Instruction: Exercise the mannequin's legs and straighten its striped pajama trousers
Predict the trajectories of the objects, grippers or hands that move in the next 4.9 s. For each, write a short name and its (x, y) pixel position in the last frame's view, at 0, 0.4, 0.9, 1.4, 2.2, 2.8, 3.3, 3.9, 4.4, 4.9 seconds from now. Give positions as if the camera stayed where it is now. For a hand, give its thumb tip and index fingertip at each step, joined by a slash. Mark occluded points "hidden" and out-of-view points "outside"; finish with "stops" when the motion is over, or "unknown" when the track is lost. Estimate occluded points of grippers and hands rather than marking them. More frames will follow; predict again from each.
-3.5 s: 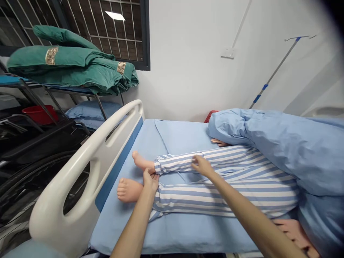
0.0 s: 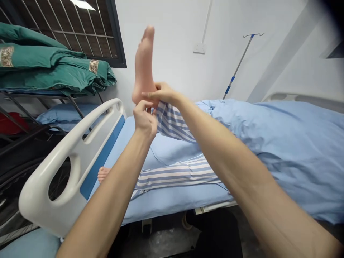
mannequin's right leg in striped pajamas: (174, 124) (172, 123) (167, 147) (166, 147) (184, 118) (171, 136) (163, 148) (166, 150) stops
mannequin's left leg in striped pajamas: (174, 174) (174, 174) (174, 174) (174, 174) (174, 174) (174, 174) (174, 174) (171, 172) (178, 171) (177, 142)
left hand: (150, 104)/(147, 103) (150, 106)/(145, 103) (131, 158)/(130, 156) (131, 158)/(130, 157) (166, 100)/(157, 87) (137, 145)/(132, 135) (135, 161)/(132, 158) (123, 191)/(123, 187) (124, 184)/(123, 180) (122, 129)/(132, 118)
right hand: (143, 94)/(145, 94) (143, 92)/(146, 96) (128, 160)/(131, 154) (129, 161)/(132, 154) (154, 77)/(154, 81) (125, 138)/(130, 130) (129, 161)/(133, 153) (120, 187)/(125, 174) (121, 187)/(125, 175) (131, 116)/(134, 108)

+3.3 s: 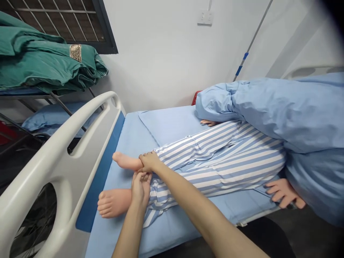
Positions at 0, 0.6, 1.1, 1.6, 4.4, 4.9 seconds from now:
mannequin's right leg in striped pajamas: (181, 152) (188, 156) stops
mannequin's left leg in striped pajamas: (200, 182) (199, 187) (215, 189) hidden (219, 187) (208, 191)
left hand: (146, 173)/(142, 170) (136, 217)/(134, 212) (136, 213)/(134, 207) unknown
right hand: (137, 172)/(140, 160) (131, 214)/(135, 193) (134, 220)/(136, 198) unknown

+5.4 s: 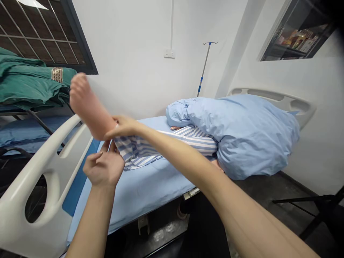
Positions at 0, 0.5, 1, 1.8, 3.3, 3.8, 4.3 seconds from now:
mannequin's right leg in striped pajamas: (142, 161) (142, 161) (142, 161) (142, 161) (158, 138) (156, 131) (157, 134)
mannequin's left leg in striped pajamas: (148, 147) (159, 127) (161, 157) (161, 171) (161, 164) stops
left hand: (102, 151)/(105, 141) (113, 121)/(116, 104) (105, 178)/(108, 174) unknown
right hand: (103, 137)/(106, 128) (119, 98)/(117, 95) (103, 178)/(106, 164) (112, 197)/(116, 183) (154, 161)/(153, 162) (157, 157)/(158, 152) (162, 146)/(163, 141)

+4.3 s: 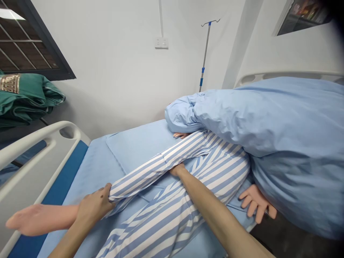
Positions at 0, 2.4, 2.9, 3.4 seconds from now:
mannequin's right leg in striped pajamas: (153, 170) (154, 174) (161, 153) (173, 132)
left hand: (111, 200)/(113, 192) (117, 203)/(115, 198) (131, 189)/(127, 184) (155, 171)/(149, 167)
right hand: (166, 167)/(167, 158) (170, 172)/(171, 165) (174, 156)/(171, 149) (183, 138)/(178, 139)

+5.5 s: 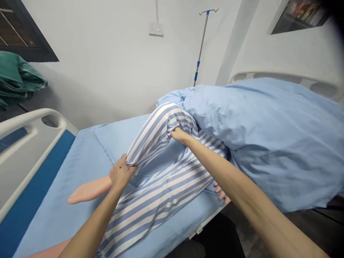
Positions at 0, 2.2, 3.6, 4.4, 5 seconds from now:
mannequin's right leg in striped pajamas: (157, 128) (136, 164) (129, 172) stops
mannequin's left leg in striped pajamas: (152, 203) (152, 203) (150, 201) (151, 199) (153, 192)
left hand: (134, 164)/(129, 159) (97, 194)/(94, 178) outside/(96, 226) (77, 249)/(98, 219) outside/(95, 224)
right hand: (169, 134)/(164, 128) (156, 166)/(158, 159) (176, 241)/(168, 237) (175, 232)/(168, 217) (172, 200)/(172, 191)

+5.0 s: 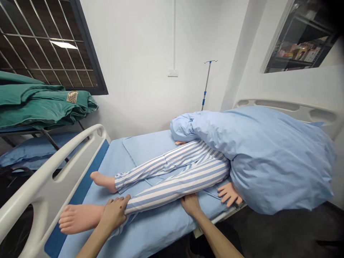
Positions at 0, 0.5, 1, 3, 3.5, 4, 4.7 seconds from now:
mannequin's left leg in striped pajamas: (167, 191) (166, 189) (165, 192) (172, 177) (167, 190) (168, 186) (182, 169)
left hand: (120, 213)/(130, 198) (118, 207)/(129, 196) (121, 211)/(129, 199) (138, 198)/(143, 183) (125, 207)/(133, 195) (129, 207)/(136, 192) (161, 194)/(161, 183)
right hand: (182, 197)/(182, 191) (186, 194)/(186, 188) (192, 193)/(190, 186) (194, 181)/(190, 175) (190, 194)/(186, 186) (193, 189)/(188, 182) (200, 171)/(195, 166)

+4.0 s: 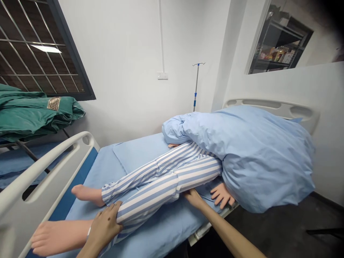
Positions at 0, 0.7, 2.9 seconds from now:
mannequin's left leg in striped pajamas: (160, 193) (175, 173) (180, 176)
left hand: (115, 223)/(124, 204) (150, 203)/(151, 192) (150, 213)/(147, 197)
right hand: (185, 193)/(180, 187) (190, 174)/(185, 170) unknown

